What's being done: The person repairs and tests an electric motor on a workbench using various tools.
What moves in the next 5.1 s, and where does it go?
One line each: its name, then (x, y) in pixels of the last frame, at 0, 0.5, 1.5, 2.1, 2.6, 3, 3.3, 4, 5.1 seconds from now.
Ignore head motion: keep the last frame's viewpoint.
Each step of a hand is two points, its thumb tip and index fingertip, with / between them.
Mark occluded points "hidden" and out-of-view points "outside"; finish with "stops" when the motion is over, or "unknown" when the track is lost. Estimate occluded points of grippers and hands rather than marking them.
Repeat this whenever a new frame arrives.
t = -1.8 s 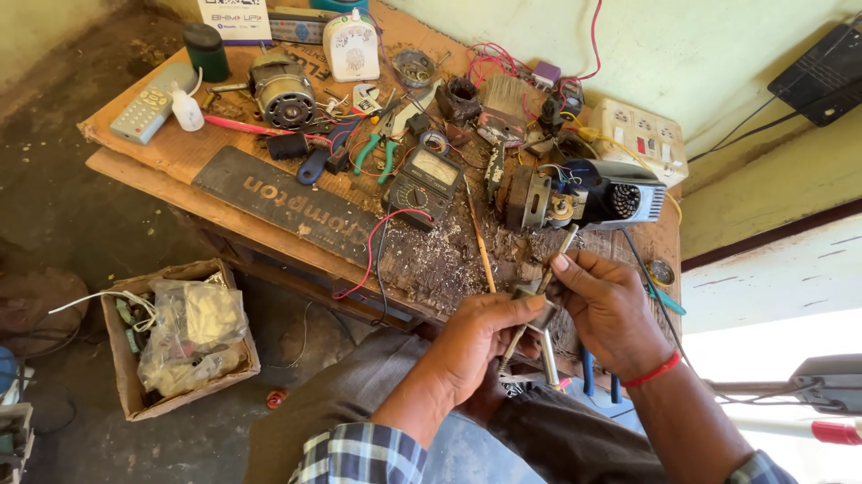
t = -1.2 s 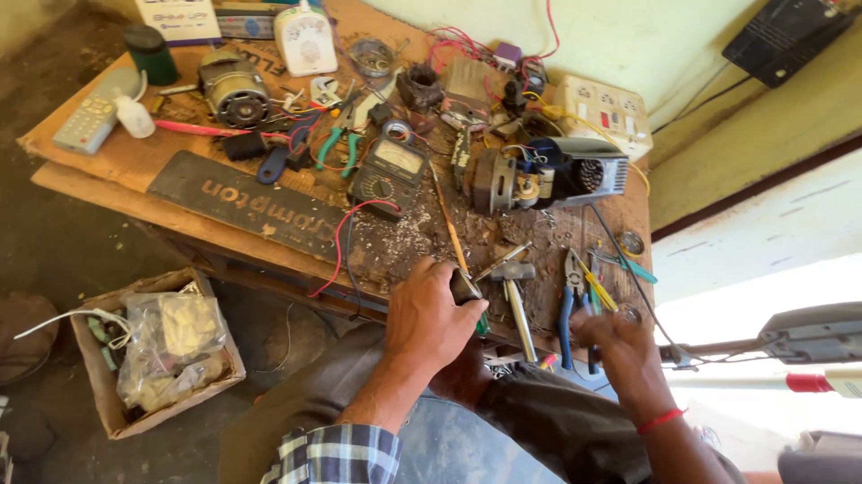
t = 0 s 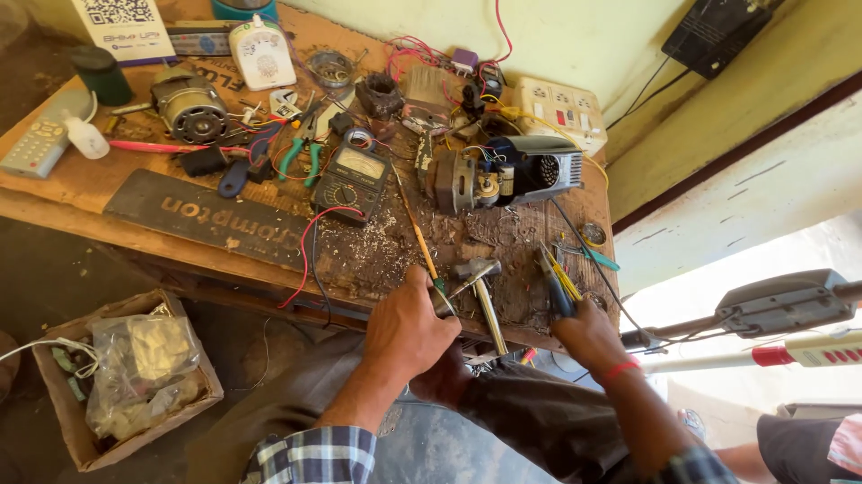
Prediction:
metal motor rotor with shaft: (442, 301) (453, 308) (472, 338) (477, 357) (479, 357) (487, 351) (478, 357) (469, 344) (448, 288)
blue-handled pliers: (558, 290) (542, 367) (519, 362) (531, 368) (529, 370) (532, 370) (528, 370) (542, 343) (532, 255)
left hand: (449, 321)/(424, 289) (461, 325)/(440, 292) (466, 350)/(458, 323) (505, 391)/(497, 375) (493, 384)/(469, 372) (479, 345)/(477, 341) (505, 378)/(496, 382) (491, 378)/(471, 358) (465, 309)/(443, 283)
right hand: (567, 329)/(575, 324) (523, 386)/(505, 380) (501, 393)/(511, 394) (521, 405)/(525, 386) (517, 407)/(518, 396) (516, 403)/(518, 393) (513, 405)/(516, 393) (529, 377)/(530, 366) (535, 269)/(546, 258)

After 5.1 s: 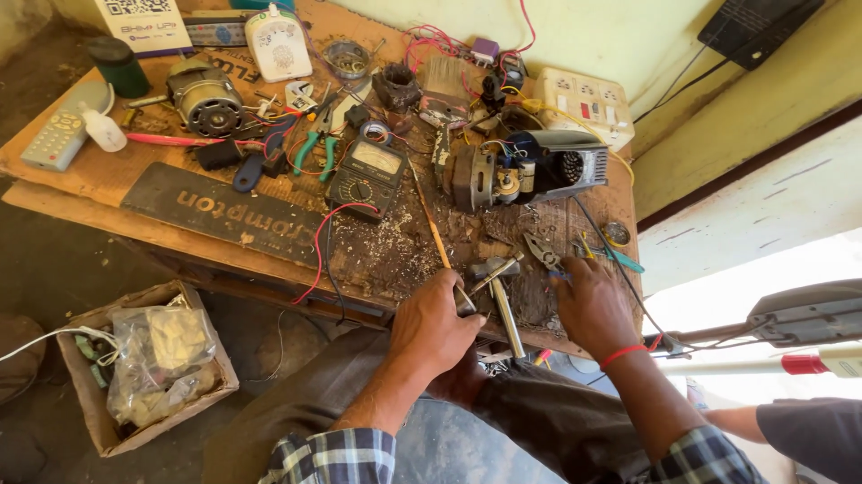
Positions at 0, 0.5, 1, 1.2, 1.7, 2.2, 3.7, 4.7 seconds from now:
metal motor rotor with shaft: (463, 298) (465, 303) (463, 309) (455, 301) (390, 267) (393, 272) (418, 273) (598, 341)
left hand: (481, 321)/(458, 293) (480, 322)/(459, 286) (483, 331)/(457, 299) (486, 323)/(457, 298) (412, 252)/(407, 262) (414, 257)/(408, 265) (435, 281)/(427, 255) (588, 355)/(606, 354)
right hand: (554, 278)/(566, 266) (529, 253)/(534, 285) (532, 259)/(525, 268) (552, 229)/(545, 230) (476, 106)/(472, 99) (458, 100)/(453, 93) (462, 322)/(481, 299) (654, 389)/(622, 398)

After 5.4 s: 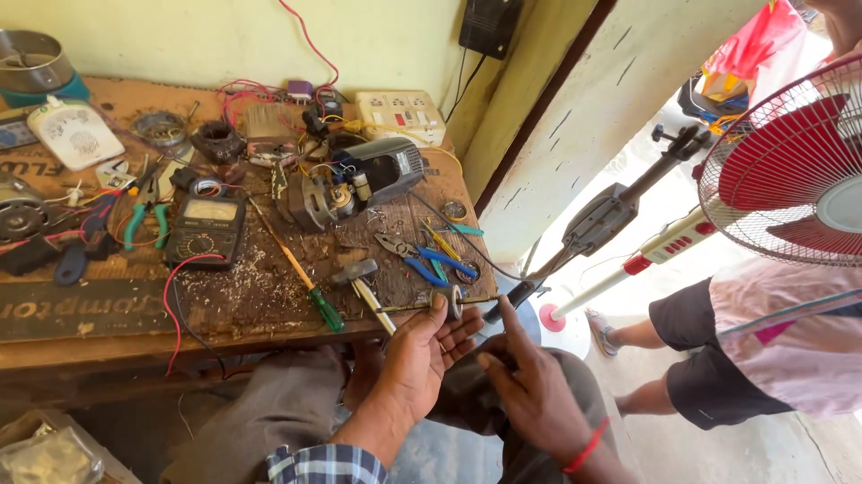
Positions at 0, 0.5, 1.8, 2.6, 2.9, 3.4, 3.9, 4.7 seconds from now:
metal motor rotor with shaft: (454, 302) (457, 307) (686, 352) (725, 375) (733, 378) (729, 384) (724, 384) (772, 382)
left hand: (438, 299)/(457, 307) (437, 302)/(469, 311) (451, 301)/(462, 313) (444, 310)/(450, 320) (444, 297)/(460, 316) (429, 288)/(458, 315) (446, 335)/(448, 345) (426, 333)/(428, 342)
right hand: (502, 349)/(514, 308) (494, 346)/(493, 314) (693, 350)/(702, 346) (723, 367)/(736, 377) (728, 370)/(744, 380) (720, 376)/(733, 378) (715, 376)/(738, 382) (758, 373)/(765, 367)

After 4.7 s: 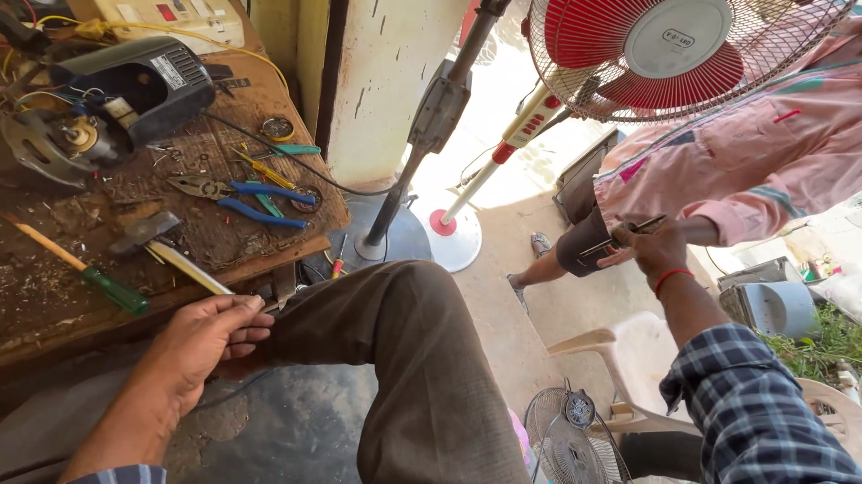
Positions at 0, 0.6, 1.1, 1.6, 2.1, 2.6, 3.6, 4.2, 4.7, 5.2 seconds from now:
metal motor rotor with shaft: (626, 235) (678, 214) hidden hidden hidden hidden hidden hidden hidden hidden
small red oil bottle: hidden hidden hidden hidden outside outside outside (249, 269) (479, 279) (438, 330)
right hand: (615, 231)/(620, 223) (651, 237)/(672, 229) (465, 242)/(481, 191) (264, 345)/(243, 299) (258, 373)/(243, 344) (227, 383)/(222, 352) (135, 394)/(123, 365) (261, 289)/(232, 187) (501, 258)/(506, 223) (447, 326)/(449, 327)

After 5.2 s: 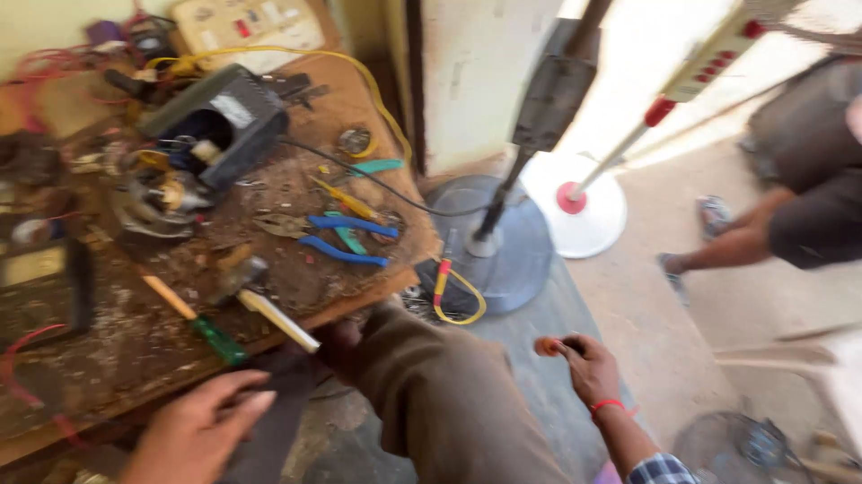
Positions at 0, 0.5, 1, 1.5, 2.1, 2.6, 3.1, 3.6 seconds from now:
left hand: (267, 395)/(261, 385) (298, 422)/(285, 408) (297, 409)/(286, 398) (270, 436)/(254, 430) outside/(203, 477) outside outside outside
right hand: (560, 345)/(563, 344) (550, 344)/(553, 343) (546, 369)/(551, 364) (544, 337)/(555, 327) (327, 345)/(323, 301) outside outside/(284, 471) (295, 462)/(291, 425)

